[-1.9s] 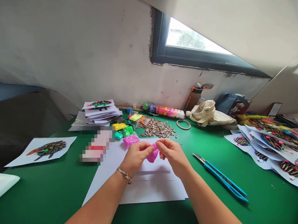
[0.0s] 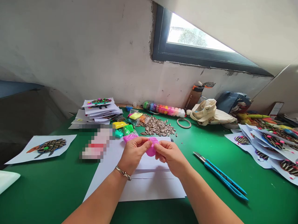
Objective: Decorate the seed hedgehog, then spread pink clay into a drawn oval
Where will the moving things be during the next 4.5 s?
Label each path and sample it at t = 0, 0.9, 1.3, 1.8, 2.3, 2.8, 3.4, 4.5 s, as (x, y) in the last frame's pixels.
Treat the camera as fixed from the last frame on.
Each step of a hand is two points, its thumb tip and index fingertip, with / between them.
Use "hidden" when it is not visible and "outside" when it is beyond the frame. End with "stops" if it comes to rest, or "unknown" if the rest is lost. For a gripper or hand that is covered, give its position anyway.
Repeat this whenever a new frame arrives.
flattened piece of pink clay: (152, 147) (154, 150) (155, 148) (158, 147) (157, 145) (157, 149) (155, 147) (158, 152)
left hand: (155, 141)/(155, 142) (157, 144)/(157, 147) (157, 146)/(155, 140) (158, 148)/(157, 144) (156, 145)/(154, 140) (158, 153)/(157, 141) (156, 150)/(155, 151) (159, 153)/(158, 157)
right hand: (156, 143)/(155, 154) (159, 139)/(155, 145) (159, 142)/(157, 143) (163, 137)/(161, 144) (160, 141)/(159, 143) (157, 145)/(156, 146) (158, 143)/(157, 144) (155, 146)/(156, 148)

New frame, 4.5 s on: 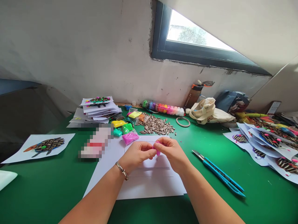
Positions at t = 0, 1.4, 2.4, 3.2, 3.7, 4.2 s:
flattened piece of pink clay: (157, 150) (147, 151) (147, 152) (146, 152) (150, 153) (149, 153)
left hand: (158, 151)/(157, 155) (138, 147)/(141, 149) (138, 147)/(143, 146) (140, 151)/(140, 155) (141, 150)/(141, 152) (141, 149)/(142, 154)
right hand: (154, 144)/(155, 147) (145, 145)/(144, 149) (147, 145)/(146, 150) (148, 147)/(147, 152) (151, 147)/(150, 146) (152, 147)/(149, 146)

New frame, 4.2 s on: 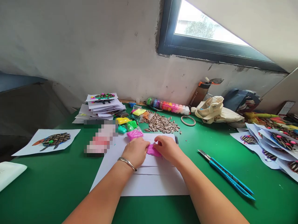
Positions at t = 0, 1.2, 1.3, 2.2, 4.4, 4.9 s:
left hand: (146, 147)/(147, 151) (151, 148)/(149, 150) (151, 149)/(149, 151) (152, 149)/(149, 151) (148, 148)/(149, 151) (144, 148)/(148, 151)
right hand: (156, 145)/(154, 143) (164, 145)/(161, 148) (164, 145)/(162, 147) (170, 149)/(160, 149) (164, 159)/(153, 156) (163, 160)/(151, 155)

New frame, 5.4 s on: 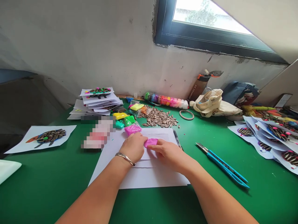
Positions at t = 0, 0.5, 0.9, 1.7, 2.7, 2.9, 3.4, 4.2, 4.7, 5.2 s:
right hand: (160, 154)/(148, 149) (161, 154)/(149, 151) (161, 153)/(150, 153) (164, 152)/(153, 155) (160, 149)/(153, 146) (156, 149)/(153, 146) (155, 148)/(153, 144) (154, 147)/(152, 139) stops

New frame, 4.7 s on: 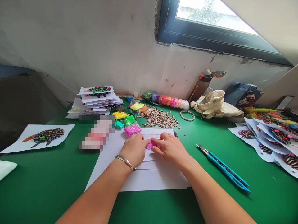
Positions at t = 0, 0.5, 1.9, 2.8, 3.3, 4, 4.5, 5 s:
flattened piece of pink clay: (150, 144) (151, 145) (151, 145) (154, 144) (158, 146) stops
plastic bag of pink clay: (133, 129) (133, 129) (133, 129) (133, 129) (138, 129) (150, 130) (154, 137) (156, 140)
left hand: (142, 147)/(149, 145) (141, 145)/(147, 144) (138, 147)/(144, 149) (138, 146)/(147, 146) (137, 129)/(139, 123) (148, 136)/(150, 123) (154, 142)/(157, 126) (154, 143)/(159, 131)
right hand: (153, 147)/(152, 142) (153, 149)/(151, 141) (149, 153)/(147, 143) (170, 146)/(157, 141) (169, 141)/(160, 134) (165, 137)/(161, 128) (162, 141)/(161, 136) (158, 146)/(154, 139)

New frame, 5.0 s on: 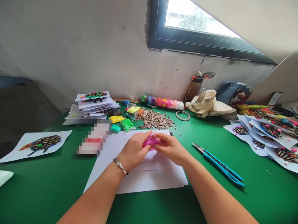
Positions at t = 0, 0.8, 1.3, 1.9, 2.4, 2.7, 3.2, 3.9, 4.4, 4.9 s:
plastic bag of pink clay: (151, 141) (149, 143) (149, 141) (150, 143) (152, 147) (152, 148) (133, 129) (120, 124) stops
left hand: (149, 144)/(154, 132) (154, 146)/(152, 131) (151, 143)/(151, 132) (155, 145)/(155, 133) (161, 152)/(164, 139) (158, 152)/(165, 141) (139, 129)/(134, 120) (156, 128)/(154, 125) (158, 136)/(160, 142) (157, 136)/(159, 142)
right hand: (153, 146)/(150, 140) (157, 145)/(154, 144) (156, 144)/(159, 147) (157, 142)/(156, 139) (155, 145)/(154, 145) (152, 146)/(153, 146) (170, 127)/(167, 131) (164, 130)/(161, 133) (155, 143)/(150, 129) (154, 143)/(149, 135)

